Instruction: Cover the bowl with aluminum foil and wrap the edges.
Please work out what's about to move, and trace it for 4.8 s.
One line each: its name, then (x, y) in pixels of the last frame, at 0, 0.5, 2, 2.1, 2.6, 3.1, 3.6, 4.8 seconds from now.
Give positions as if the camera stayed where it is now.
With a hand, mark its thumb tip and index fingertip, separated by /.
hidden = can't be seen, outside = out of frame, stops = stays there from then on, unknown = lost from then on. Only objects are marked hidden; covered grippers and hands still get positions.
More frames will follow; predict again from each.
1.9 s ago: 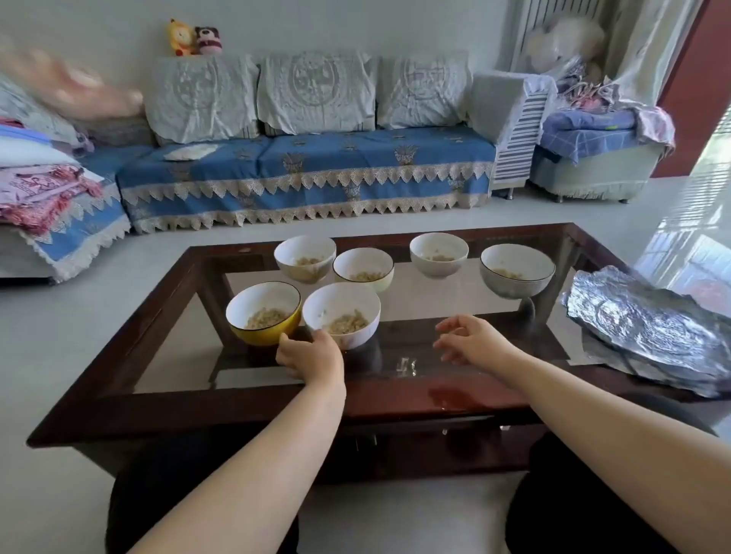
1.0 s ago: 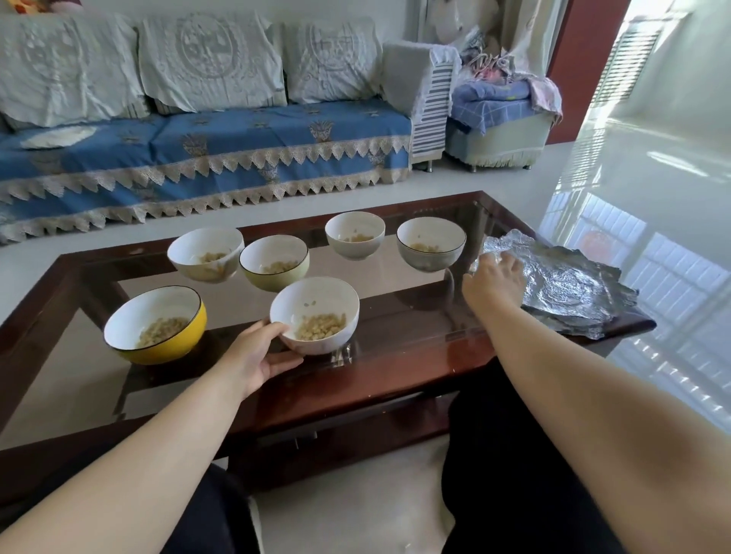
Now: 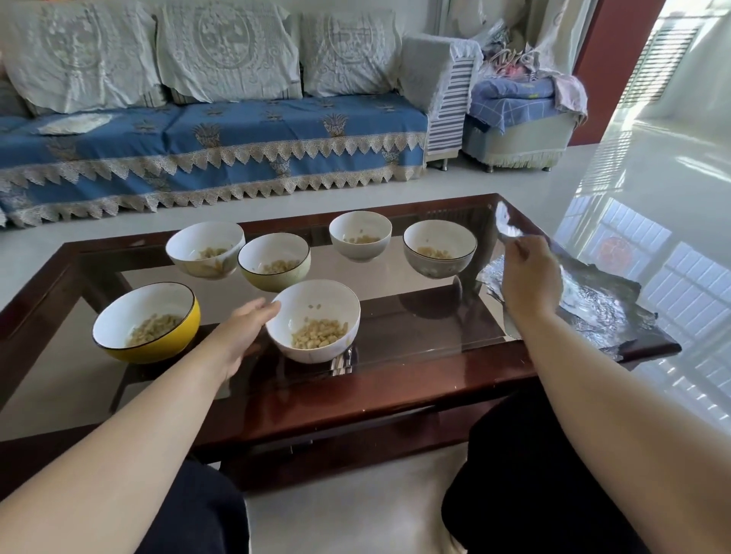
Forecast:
aluminum foil sheet: (548, 274) (309, 303) (310, 298) (309, 297) (310, 298) (292, 297) (294, 302) (280, 315)
left hand: (286, 293)/(274, 294) (247, 264)/(262, 296) (330, 330)/(325, 290) (327, 320)/(323, 282) (331, 333)/(321, 283) (335, 336)/(323, 287) (335, 339)/(316, 281) (316, 368)/(305, 286)
right hand: (515, 242)/(513, 246) (288, 357)/(279, 350) (350, 305)/(359, 295) (349, 305)/(360, 293) (351, 308)/(358, 299) (308, 295)/(308, 271) (313, 307)/(314, 274) (307, 375)/(291, 284)

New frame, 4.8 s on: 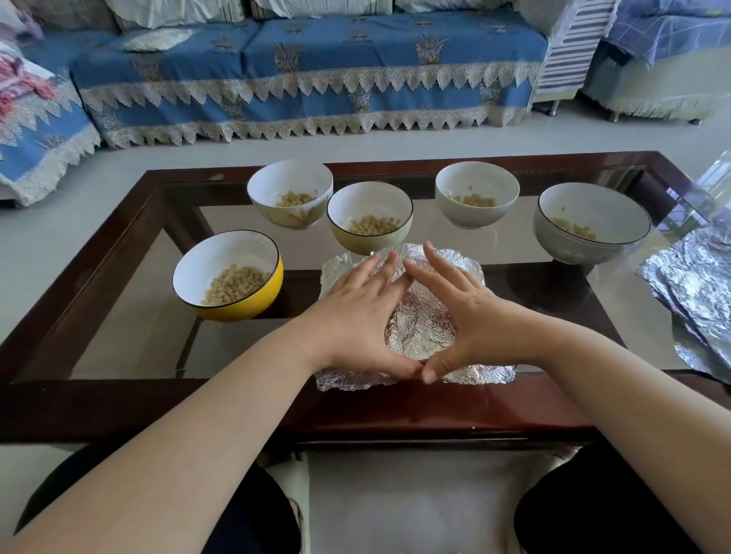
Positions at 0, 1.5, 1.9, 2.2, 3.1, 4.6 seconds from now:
left hand: (424, 370)/(413, 260) (398, 289)/(370, 235) (412, 278)/(421, 248) (406, 283)/(420, 249) (439, 357)/(427, 272) (445, 357)/(434, 277)
right hand: (417, 383)/(402, 257) (419, 367)/(431, 260) (414, 366)/(424, 262) (414, 366)/(422, 264) (427, 358)/(431, 254) (437, 284)/(441, 278)

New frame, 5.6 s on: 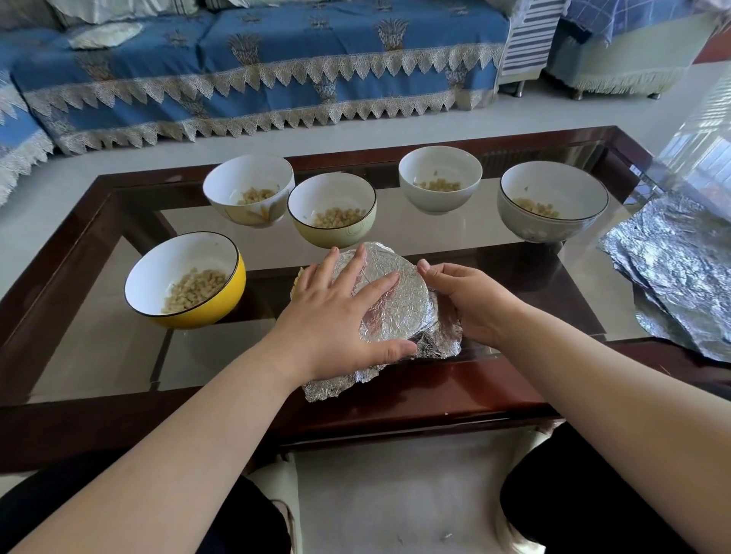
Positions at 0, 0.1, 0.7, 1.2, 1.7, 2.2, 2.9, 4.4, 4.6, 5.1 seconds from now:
aluminum foil sheet: (388, 313) (388, 313) (387, 312) (387, 314) (380, 317) (372, 315) (367, 315) (370, 315) (369, 314) (369, 320)
left hand: (413, 346)/(398, 266) (412, 345)/(397, 265) (411, 344)/(397, 264) (412, 343)/(397, 265) (421, 327)/(386, 260) (410, 330)/(368, 258) (399, 344)/(359, 258) (401, 341)/(360, 261) (400, 339)/(359, 260) (399, 344)/(353, 258)
right hand: (416, 265)/(421, 283) (415, 265)/(418, 283) (409, 264)/(409, 283) (413, 261)/(415, 252) (402, 263)/(401, 269) (402, 265)/(410, 274) (410, 266)/(403, 274) (414, 280)/(409, 269) (417, 260)/(411, 282) (409, 268)/(398, 245)

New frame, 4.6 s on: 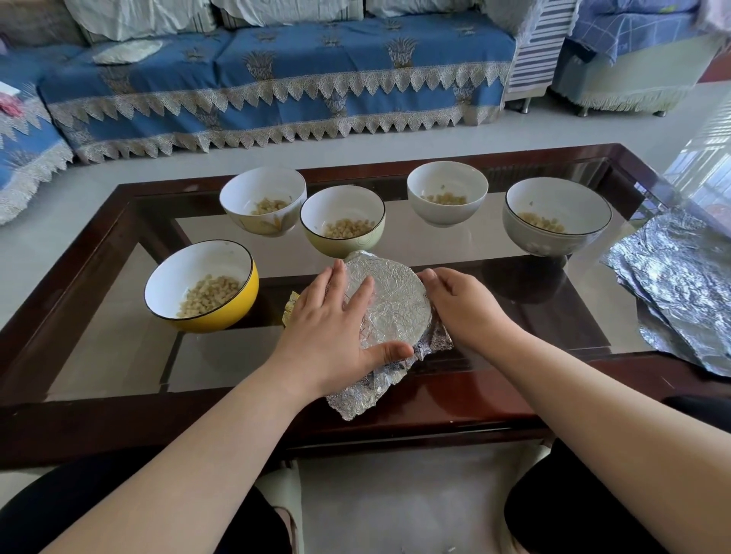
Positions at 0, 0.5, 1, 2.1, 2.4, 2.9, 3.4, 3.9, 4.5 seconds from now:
left hand: (408, 346)/(369, 269) (407, 351)/(363, 268) (414, 360)/(373, 269) (409, 362)/(377, 273) (410, 362)/(378, 274) (411, 359)/(378, 273) stops
right hand: (424, 271)/(418, 291) (416, 278)/(406, 255) (418, 277)/(407, 272) (432, 310)/(413, 305) (425, 305)/(416, 314) (430, 304)/(428, 317) (421, 305)/(424, 313) (429, 293)/(420, 309) (424, 272)/(455, 306)

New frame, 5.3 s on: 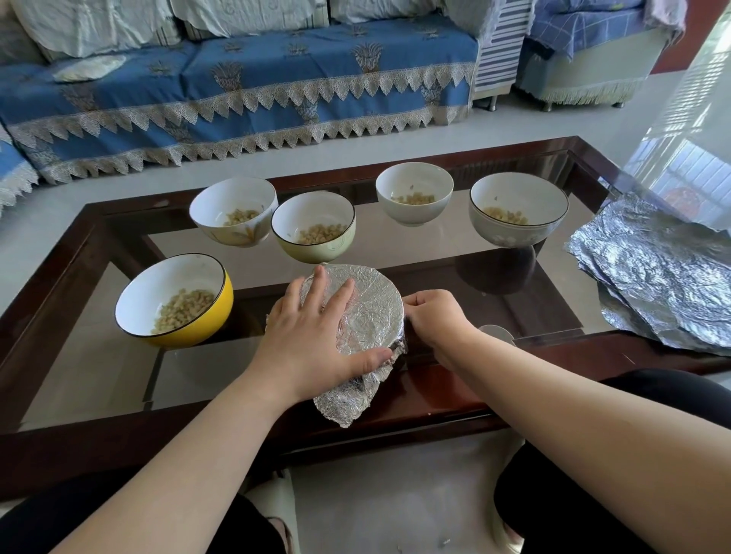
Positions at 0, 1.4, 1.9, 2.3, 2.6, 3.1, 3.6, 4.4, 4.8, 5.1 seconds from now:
left hand: (384, 349)/(348, 273) (380, 359)/(342, 267) (380, 358)/(345, 268) (380, 355)/(344, 269) (379, 354)/(343, 267) (379, 353)/(342, 268) (392, 327)/(330, 272) (375, 359)/(314, 280) stops
right hand: (389, 302)/(394, 319) (388, 300)/(390, 304) (395, 295)/(400, 319) (385, 305)/(386, 310) (382, 318)/(382, 310) (388, 331)/(381, 314) (378, 286)/(384, 303) (376, 296)/(373, 286) (389, 300)/(378, 301) (391, 296)/(386, 308)

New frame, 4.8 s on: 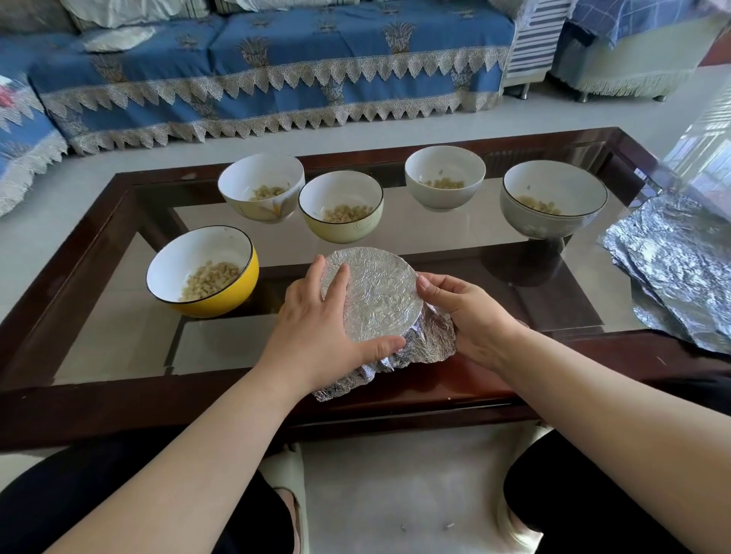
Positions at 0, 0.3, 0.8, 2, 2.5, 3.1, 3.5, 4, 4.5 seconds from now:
left hand: (400, 339)/(341, 258) (399, 340)/(341, 258) (401, 338)/(342, 258) (398, 315)/(338, 254) (411, 334)/(378, 246) (413, 336)/(365, 248) stops
right hand: (416, 282)/(403, 283) (418, 279)/(412, 291) (414, 277)/(413, 289) (404, 270)/(413, 278) (402, 269)/(408, 278) (415, 284)/(417, 278) (418, 287)/(403, 292) (419, 290)/(420, 301) (412, 284)/(411, 299)

